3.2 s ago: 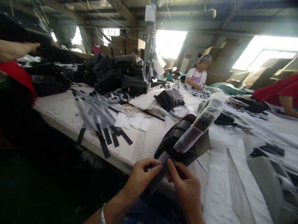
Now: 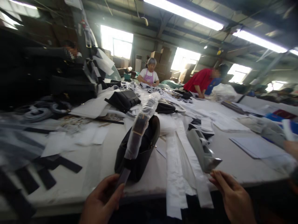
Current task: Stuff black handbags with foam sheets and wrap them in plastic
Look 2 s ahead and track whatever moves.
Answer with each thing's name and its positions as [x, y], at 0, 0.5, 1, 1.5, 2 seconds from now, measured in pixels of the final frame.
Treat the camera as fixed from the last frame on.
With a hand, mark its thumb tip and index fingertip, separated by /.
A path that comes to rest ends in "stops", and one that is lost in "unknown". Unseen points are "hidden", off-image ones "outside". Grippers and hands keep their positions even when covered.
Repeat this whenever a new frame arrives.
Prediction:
translucent plastic strap sleeve: [122, 180] [120, 184] [122, 185] [124, 184] [127, 184]
left hand: [126, 183]/[121, 177] [124, 185]/[124, 178] [122, 187]/[124, 181] [126, 188]/[128, 189] [128, 190]/[131, 189]
right hand: [211, 174]/[212, 172] [121, 175]/[124, 184] [127, 182]/[122, 185] [126, 179]/[124, 176] [123, 182]/[120, 184]

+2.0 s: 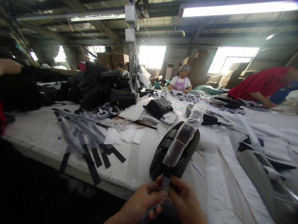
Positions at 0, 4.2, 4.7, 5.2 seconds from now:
black handbag with wrapped handle: [175, 151] [184, 165] [182, 165] [180, 166]
translucent plastic strap sleeve: hidden [140, 210] [134, 215] outside
left hand: [168, 193]/[167, 193] [149, 209]/[152, 214] [139, 217]/[135, 221] [141, 216]/[142, 220]

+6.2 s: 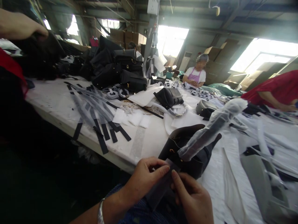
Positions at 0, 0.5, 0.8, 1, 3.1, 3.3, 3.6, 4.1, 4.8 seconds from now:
translucent plastic strap sleeve: [162, 184] [160, 175] [169, 173] [168, 176] hidden [164, 177] [166, 179] [160, 180] [166, 185]
left hand: [171, 167]/[170, 168] [163, 173]/[164, 173] [165, 186]/[173, 182] [166, 186]/[172, 182] unknown
right hand: [172, 173]/[170, 181] [170, 165]/[170, 183] [175, 166]/[173, 186] [174, 170]/[170, 185] outside outside [175, 180]/[170, 191] [166, 173]/[168, 193] [169, 182]/[163, 183]

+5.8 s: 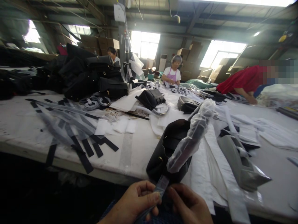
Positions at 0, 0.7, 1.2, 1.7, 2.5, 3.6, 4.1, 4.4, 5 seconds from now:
black handbag with wrapped handle: [171, 152] [171, 153] [173, 152] [171, 154] [174, 144] [159, 147] stops
translucent plastic strap sleeve: [160, 188] [164, 195] [165, 193] [156, 184] hidden hidden [119, 149] stops
left hand: [162, 195]/[157, 198] [167, 205]/[166, 210] [164, 200]/[164, 205] [156, 183]/[156, 190] [157, 165]/[160, 143] [135, 135]/[134, 130] [145, 165]/[160, 146] [145, 159]/[155, 156] [148, 167]/[162, 161]

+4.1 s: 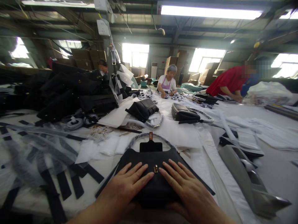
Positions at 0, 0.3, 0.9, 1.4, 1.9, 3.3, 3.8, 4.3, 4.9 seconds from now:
white foam sheet: [182, 135] [182, 135] [182, 135] [182, 135] [182, 135] [182, 135] [186, 136] [186, 126] [162, 138]
left hand: [137, 202]/[154, 175] [137, 193]/[150, 187] [143, 203]/[159, 193] [142, 195]/[156, 188] [144, 186]/[156, 178] unknown
right hand: [169, 202]/[159, 170] [171, 192]/[154, 181] [165, 209]/[157, 187] [157, 175]/[150, 176] [172, 200]/[163, 173] [186, 147]/[180, 138] [184, 145]/[184, 142] [202, 113]/[203, 115] [182, 133]/[186, 139]

